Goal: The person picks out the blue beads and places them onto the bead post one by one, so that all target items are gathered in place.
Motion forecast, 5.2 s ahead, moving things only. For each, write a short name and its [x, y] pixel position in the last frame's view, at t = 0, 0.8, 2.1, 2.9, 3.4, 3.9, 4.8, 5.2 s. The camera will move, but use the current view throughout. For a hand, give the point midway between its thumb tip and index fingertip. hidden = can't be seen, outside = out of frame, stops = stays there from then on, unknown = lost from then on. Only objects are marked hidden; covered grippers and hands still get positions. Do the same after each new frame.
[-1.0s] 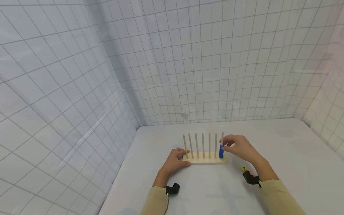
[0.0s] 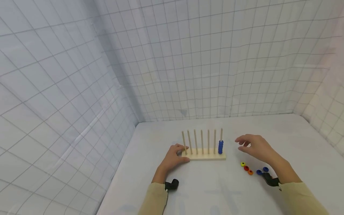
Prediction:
blue bead: [266, 169] [266, 169] [266, 169] [265, 168] [264, 166] [262, 163] [256, 155] [253, 150]
right hand: [231, 145] [244, 158] [259, 169] [257, 170] [256, 169] [254, 166] [248, 158] [245, 152]

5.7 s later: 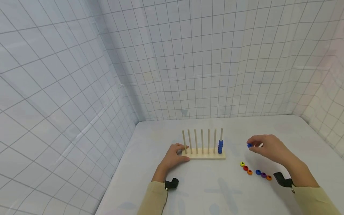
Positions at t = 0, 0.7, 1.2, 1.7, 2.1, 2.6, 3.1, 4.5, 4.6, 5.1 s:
blue bead: [250, 145] [245, 140] [241, 137] [236, 133] [232, 131] [228, 128] [224, 128] [222, 129] stops
right hand: [242, 147] [238, 142] [234, 139] [229, 134] [225, 132] [220, 129] [217, 129] [215, 130] stops

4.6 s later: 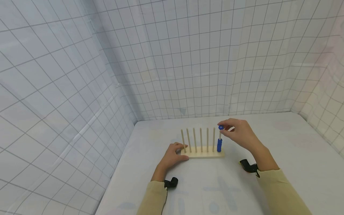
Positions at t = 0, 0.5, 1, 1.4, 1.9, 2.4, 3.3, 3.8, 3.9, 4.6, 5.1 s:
blue bead: [221, 127] [221, 128] [221, 130] [221, 132] [220, 133] [220, 135] [220, 138] stops
right hand: [214, 129] [214, 130] [214, 132] [214, 133] [213, 135] [213, 137] [212, 139] stops

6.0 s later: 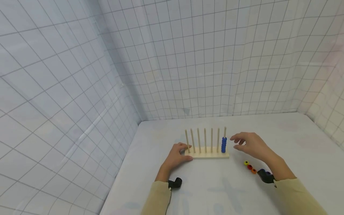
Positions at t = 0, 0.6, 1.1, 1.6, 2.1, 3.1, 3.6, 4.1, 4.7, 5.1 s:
blue bead: [262, 171] [262, 171] [262, 171] [262, 171] [262, 171] [262, 170] [262, 167] [261, 161] [258, 156] [254, 152]
right hand: [227, 144] [236, 149] [242, 156] [248, 160] [251, 167] [251, 169] [250, 167] [251, 163] [249, 159] [246, 154]

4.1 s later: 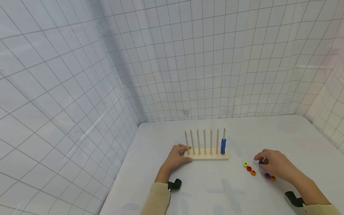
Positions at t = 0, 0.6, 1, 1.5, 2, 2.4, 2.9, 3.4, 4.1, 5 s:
blue bead: [260, 162] [257, 157] [253, 154] [249, 151] [246, 147] [243, 143] [240, 138] [237, 133] [232, 129] [225, 128]
right hand: [251, 165] [248, 160] [245, 155] [241, 153] [238, 149] [235, 145] [231, 140] [228, 135] [224, 131] [218, 130]

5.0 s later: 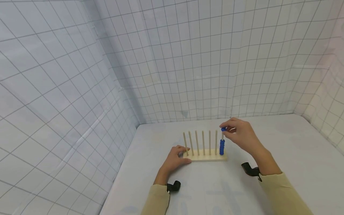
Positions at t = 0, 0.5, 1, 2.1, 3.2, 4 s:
blue bead: [224, 129] [223, 130] [223, 131] [223, 135] [223, 139] [222, 139]
right hand: [216, 131] [216, 131] [216, 132] [215, 135] [216, 140] [215, 140]

